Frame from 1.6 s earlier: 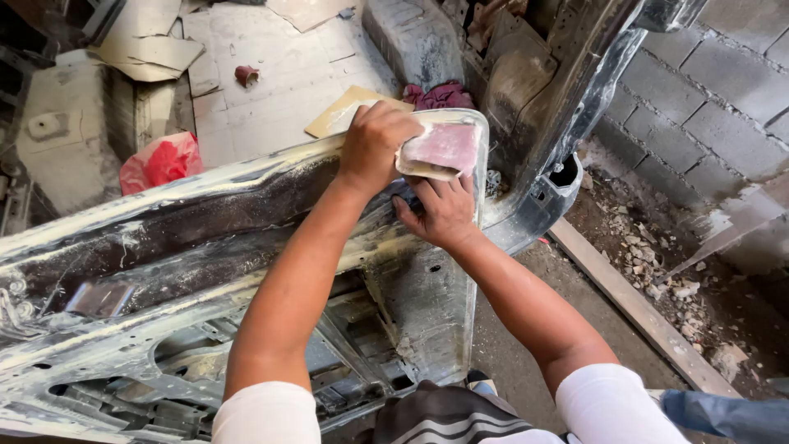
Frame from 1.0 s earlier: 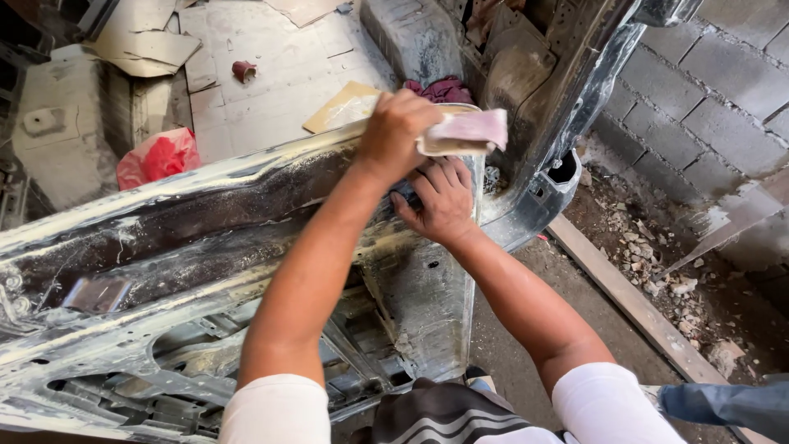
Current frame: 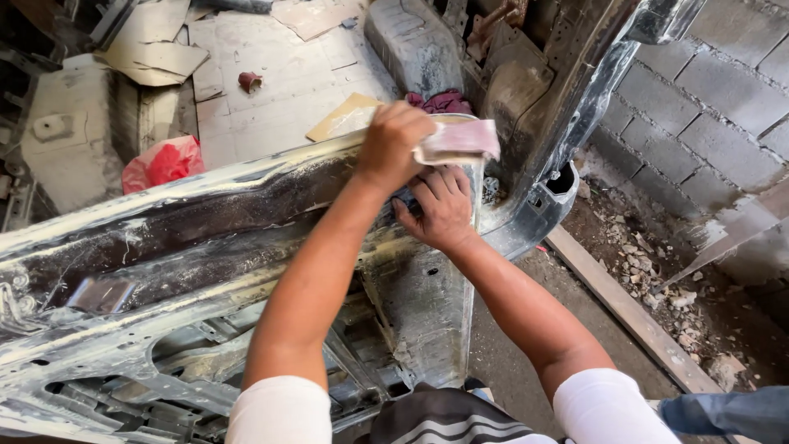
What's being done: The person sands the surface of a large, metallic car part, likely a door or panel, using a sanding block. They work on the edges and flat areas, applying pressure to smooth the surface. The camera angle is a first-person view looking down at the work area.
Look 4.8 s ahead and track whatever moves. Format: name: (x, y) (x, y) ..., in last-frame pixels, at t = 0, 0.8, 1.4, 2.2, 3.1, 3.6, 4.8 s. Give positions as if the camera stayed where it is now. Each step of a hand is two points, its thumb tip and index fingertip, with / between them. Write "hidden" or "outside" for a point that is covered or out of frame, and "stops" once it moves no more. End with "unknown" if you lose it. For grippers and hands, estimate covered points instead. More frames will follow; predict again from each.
folded pink sandpaper: (457, 141) (462, 143) (463, 140) (364, 90) (360, 89) (361, 99) (423, 103)
left hand: (442, 135)/(434, 132) (453, 133)/(442, 133) (440, 139)/(438, 133) (360, 126)/(361, 114) (368, 120)/(361, 106) (365, 127)/(352, 111) (419, 110)/(403, 116)
right hand: (397, 202)/(411, 178) (397, 201)/(410, 181) (397, 202)/(411, 181) (411, 181)/(415, 162) (382, 118)/(390, 104) (387, 121)/(400, 111) (418, 135)/(457, 114)

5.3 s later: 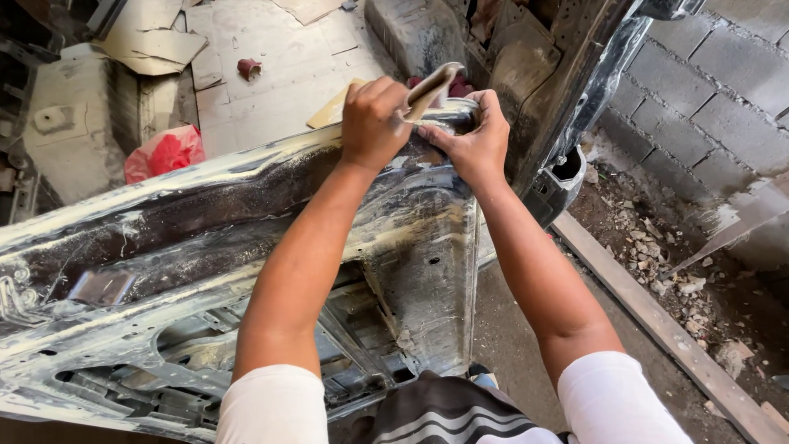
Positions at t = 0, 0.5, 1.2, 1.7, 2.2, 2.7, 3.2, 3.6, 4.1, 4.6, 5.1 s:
folded pink sandpaper: (429, 92) (457, 110) (434, 101) (473, 109) (451, 110) (459, 114) (459, 96) (459, 81) (424, 100) (413, 103) (441, 81)
left hand: (420, 98)/(407, 105) (430, 113)/(433, 106) (424, 103)/(412, 110) (441, 123)/(441, 111) (428, 111)/(420, 112) (432, 114)/(434, 109) (432, 109)/(419, 102) (369, 109)/(354, 96) (377, 127)/(372, 126) (371, 137)/(369, 118) (368, 140)/(348, 84)
right hand: (423, 126)/(461, 107) (427, 124)/(459, 101) (430, 127)/(458, 107) (436, 128)/(458, 105) (436, 125)/(459, 101) (456, 110)/(468, 77) (463, 119)/(455, 91) (464, 104)/(468, 85) (433, 114)/(440, 92) (417, 114)/(425, 94) (445, 107)/(456, 81)

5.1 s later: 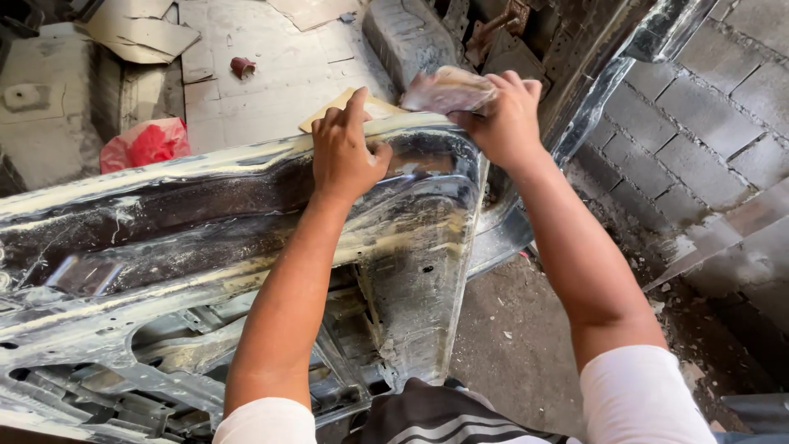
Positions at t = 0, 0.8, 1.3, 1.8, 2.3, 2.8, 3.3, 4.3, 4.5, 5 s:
folded pink sandpaper: (449, 92) (412, 110) (420, 102) (423, 110) (413, 101) (417, 109) (405, 110) (402, 112) (354, 125) (349, 108)
left hand: (375, 142)/(361, 86) (374, 140)/(343, 81) (345, 133)/(300, 74) (321, 135)/(301, 80) (300, 126)/(295, 74) (302, 129)/(293, 76) (294, 130)/(296, 80) (297, 132)/(293, 86) (346, 134)/(300, 71) (336, 124)/(321, 109)
right hand: (451, 118)/(463, 94) (416, 126)/(428, 101) (425, 122)/(442, 93) (425, 126)/(428, 108) (411, 123)/(418, 101) (422, 123)/(429, 104) (406, 126)/(392, 110) (408, 124)/(404, 107) (385, 138)/(373, 111) (367, 129)/(369, 98)

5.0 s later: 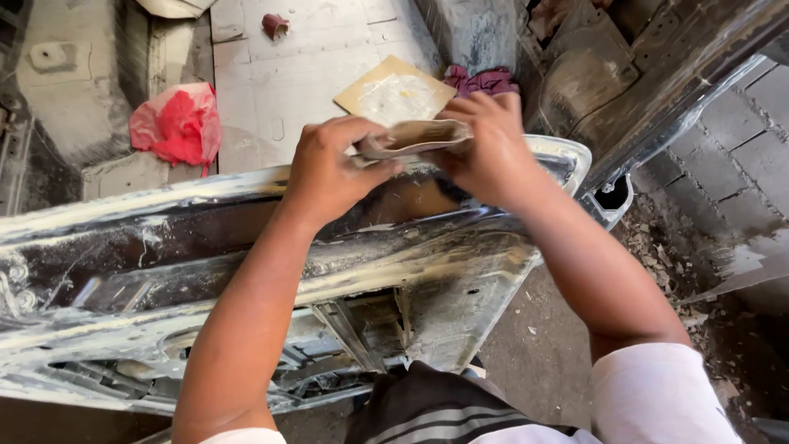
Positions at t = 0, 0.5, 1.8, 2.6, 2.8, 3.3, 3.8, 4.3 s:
folded pink sandpaper: (413, 139) (421, 134) (505, 124) (533, 140) (569, 147) (488, 127) (484, 124) (534, 155)
left hand: (399, 163)/(381, 141) (403, 157)/(387, 151) (466, 142)/(465, 139) (498, 146)/(496, 147) (514, 147)/(516, 148) (456, 151)/(449, 148) (466, 160)/(445, 142) (511, 178)/(499, 163)
right hand: (429, 162)/(436, 127) (467, 188)/(495, 135) (467, 181)/(544, 99) (490, 177)/(593, 114) (498, 170)/(594, 121) (493, 178)/(585, 112) (502, 143)/(507, 125) (545, 174)/(548, 156)

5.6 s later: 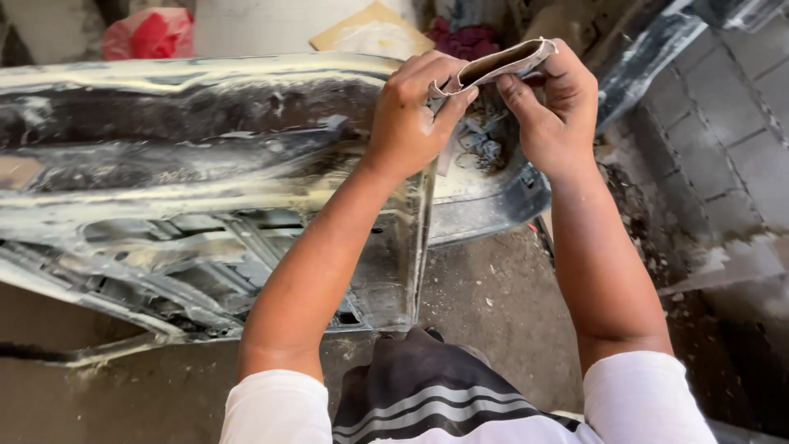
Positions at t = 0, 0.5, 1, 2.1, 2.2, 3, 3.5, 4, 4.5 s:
folded pink sandpaper: (492, 68) (443, 70) (452, 80) (326, 91) (320, 82) (257, 47) (289, 55) (263, 33) (231, 41)
left hand: (472, 91)/(465, 73) (428, 96)/(417, 78) (438, 102)/(428, 85) (308, 102)/(312, 83) (305, 92)/(309, 76) (254, 63)/(238, 26) (288, 78)/(272, 68) (257, 59)/(230, 50) (229, 61)/(205, 56)
right hand: (502, 75)/(507, 66) (456, 80)/(462, 60) (467, 91)/(469, 75) (341, 99)/(337, 87) (332, 93)/(328, 80) (267, 71)/(265, 54) (290, 78)/(289, 52) (285, 64)/(303, 50) (263, 74)/(280, 47)

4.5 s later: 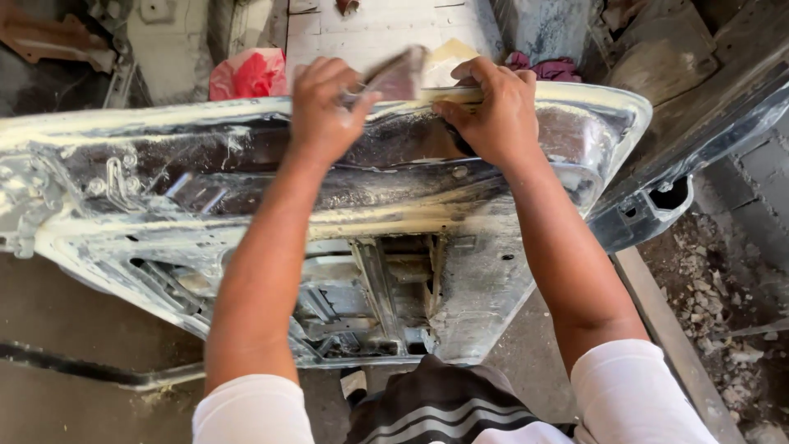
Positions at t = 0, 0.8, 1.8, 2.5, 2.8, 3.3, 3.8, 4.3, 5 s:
folded pink sandpaper: (392, 78) (416, 100) (417, 101) (347, 71) (329, 63) (361, 81) (545, 54) (550, 43) (436, 68)
left hand: (386, 97)/(364, 94) (392, 100)/(381, 108) (376, 94)/(374, 101) (351, 92)/(334, 94) (340, 88)/(324, 86) (361, 111)/(348, 102) (365, 127)/(332, 84) (374, 117)/(335, 92) (376, 120)/(333, 98)
right hand: (436, 106)/(459, 80) (428, 113)/(459, 83) (447, 107)/(458, 83) (426, 120)/(453, 77) (438, 118)/(461, 60) (399, 121)/(437, 30) (522, 68)/(524, 47) (530, 64)/(559, 33) (436, 87)/(471, 40)

